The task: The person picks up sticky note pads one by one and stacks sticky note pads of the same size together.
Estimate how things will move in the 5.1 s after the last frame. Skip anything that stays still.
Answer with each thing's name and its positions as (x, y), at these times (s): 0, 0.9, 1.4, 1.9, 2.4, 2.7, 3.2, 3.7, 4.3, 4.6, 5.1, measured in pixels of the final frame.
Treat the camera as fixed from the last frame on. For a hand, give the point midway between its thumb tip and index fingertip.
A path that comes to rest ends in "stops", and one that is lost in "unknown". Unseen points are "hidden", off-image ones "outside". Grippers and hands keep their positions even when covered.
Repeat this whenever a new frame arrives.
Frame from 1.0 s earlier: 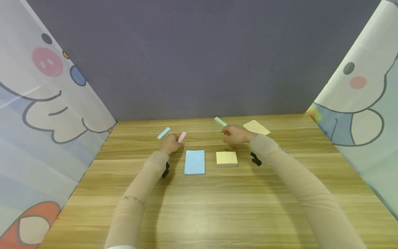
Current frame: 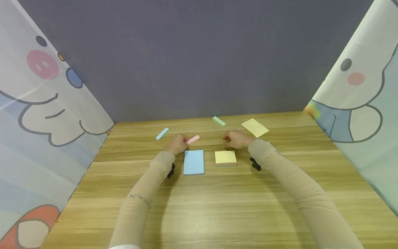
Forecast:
narrow pink sticky note pad: (193, 140) (197, 141) (197, 141) (197, 141) (200, 141) (201, 141) (206, 141) (209, 141) stops
left hand: (186, 144) (191, 145) (190, 145) (190, 146) (193, 145) (195, 144) (199, 143) (202, 143) stops
right hand: (224, 143) (215, 140) (212, 136) (206, 140) (207, 140) (209, 141) (214, 142) (217, 142) (218, 139) (217, 141) (215, 143)

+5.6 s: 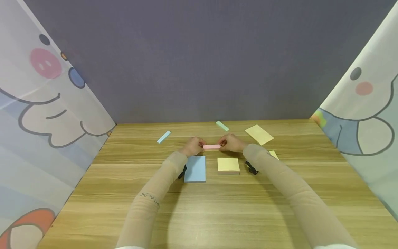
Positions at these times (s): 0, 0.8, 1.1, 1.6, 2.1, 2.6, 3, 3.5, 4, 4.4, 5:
narrow blue sticky note pad: (164, 137) (164, 137) (164, 137) (164, 137) (164, 136) (165, 136) (165, 137) (165, 137) (167, 137) (173, 135) (183, 134)
left hand: (205, 149) (193, 145) (178, 136) (162, 134) (159, 143) (159, 143) (159, 142) (159, 142) (159, 141) (167, 140) (177, 138)

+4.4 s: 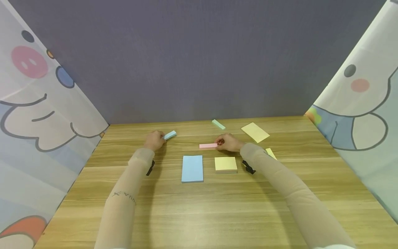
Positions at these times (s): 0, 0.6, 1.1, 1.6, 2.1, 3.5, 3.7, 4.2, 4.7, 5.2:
narrow blue sticky note pad: (169, 136) (179, 134) (189, 134) (199, 136) (204, 140) (209, 144) stops
left hand: (162, 140) (172, 138) (183, 138) (194, 139) (198, 142) (204, 146) stops

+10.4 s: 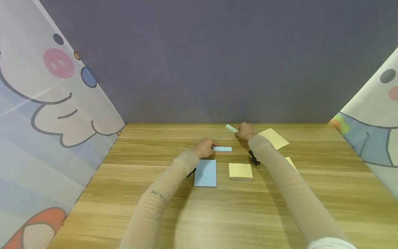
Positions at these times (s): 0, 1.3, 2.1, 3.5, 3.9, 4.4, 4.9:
narrow green sticky note pad: (233, 129) (236, 130) (231, 133) (224, 143) (222, 147) stops
right hand: (238, 136) (241, 136) (236, 137) (229, 147) (227, 150) stops

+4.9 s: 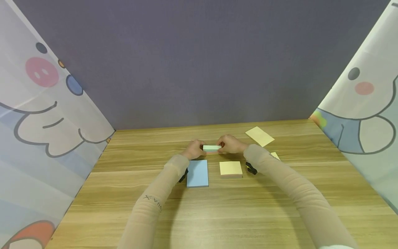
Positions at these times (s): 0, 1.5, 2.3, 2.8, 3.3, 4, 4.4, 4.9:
right hand: (217, 151) (218, 152) (217, 153) (217, 151) (222, 147) (230, 143) (239, 142) (251, 141)

